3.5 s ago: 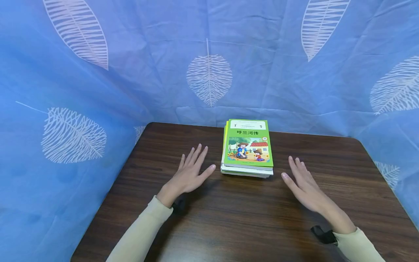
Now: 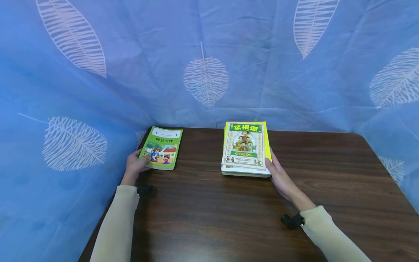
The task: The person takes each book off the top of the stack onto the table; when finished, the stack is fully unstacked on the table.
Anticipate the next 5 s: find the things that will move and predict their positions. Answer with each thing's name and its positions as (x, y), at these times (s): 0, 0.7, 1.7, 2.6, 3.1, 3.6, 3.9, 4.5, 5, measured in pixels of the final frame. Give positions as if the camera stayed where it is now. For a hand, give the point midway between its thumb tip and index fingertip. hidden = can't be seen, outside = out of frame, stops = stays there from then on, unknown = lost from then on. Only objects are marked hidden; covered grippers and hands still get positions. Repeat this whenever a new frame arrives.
cream book with green title (菜根谭): (244, 145) (244, 145) (244, 145) (240, 146) (218, 137) (198, 142) (199, 145) (201, 147) (201, 149)
left hand: (151, 154) (155, 154) (227, 147) (230, 154) (208, 148) (190, 151) (192, 154) (191, 157) (196, 156)

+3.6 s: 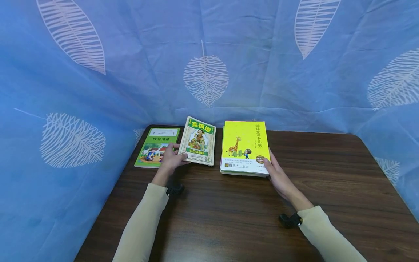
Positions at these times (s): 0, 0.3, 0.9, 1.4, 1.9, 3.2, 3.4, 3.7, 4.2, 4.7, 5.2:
yellow book with giraffe cover: (245, 146) (245, 146) (245, 146) (245, 146) (245, 146) (298, 149) (294, 153) (292, 154) (291, 157) stops
left hand: (189, 150) (191, 153) (190, 156) (195, 154) (226, 150) stops
right hand: (270, 152) (269, 152) (269, 151) (270, 151) (271, 155) (326, 157) (322, 161) (318, 161) (322, 162) (290, 149) (269, 153)

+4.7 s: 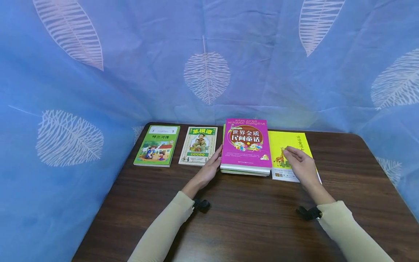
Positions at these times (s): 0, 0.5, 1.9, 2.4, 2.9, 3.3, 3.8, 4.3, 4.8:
magenta folk tales book: (246, 143) (248, 144) hidden hidden hidden (345, 159) stops
right hand: (291, 149) (270, 152) unknown

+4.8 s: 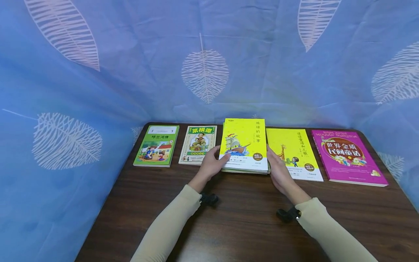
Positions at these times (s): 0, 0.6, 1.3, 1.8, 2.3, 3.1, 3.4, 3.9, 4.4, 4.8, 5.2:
yellow book with sailing ship cover: (244, 144) (239, 146) (202, 163) (157, 195) (134, 209) stops
green Uncle Tom's Cabin book: hidden (256, 145) (256, 145) (256, 145) (256, 145) (256, 145) (256, 145) (256, 145) (248, 145) (243, 147) (231, 155)
left hand: (231, 150) (224, 156) (188, 167) (141, 198) (118, 214) (124, 211) (160, 183) (220, 159) (234, 150) (230, 152) (217, 156)

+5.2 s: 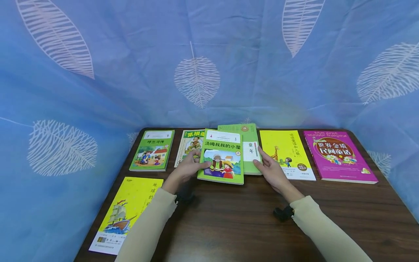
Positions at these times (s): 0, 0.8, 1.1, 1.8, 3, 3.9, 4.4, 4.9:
green Uncle Tom's Cabin book: (222, 156) (183, 192) (183, 203) (186, 204) stops
light green book with white band (童年): (247, 147) (247, 147) (247, 147) (247, 147) (239, 148) (236, 149) (228, 153) (227, 190)
left hand: (212, 159) (172, 195) (173, 206) (176, 206) (224, 148) (225, 154) (216, 152) (213, 185)

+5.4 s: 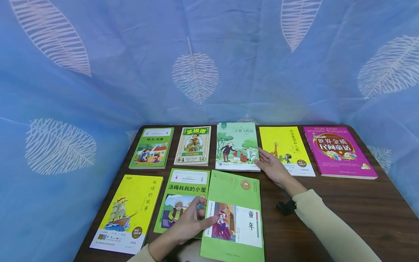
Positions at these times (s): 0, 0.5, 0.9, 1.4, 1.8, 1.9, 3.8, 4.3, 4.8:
light green book with white band (童年): (233, 215) (237, 220) (241, 222) stops
mint book with cat and trees cover: (237, 145) (237, 145) (237, 145) (237, 145) (237, 145) (236, 148) hidden hidden (308, 223)
left hand: (218, 212) (221, 216) (223, 219) (221, 180) (221, 155) (221, 149) stops

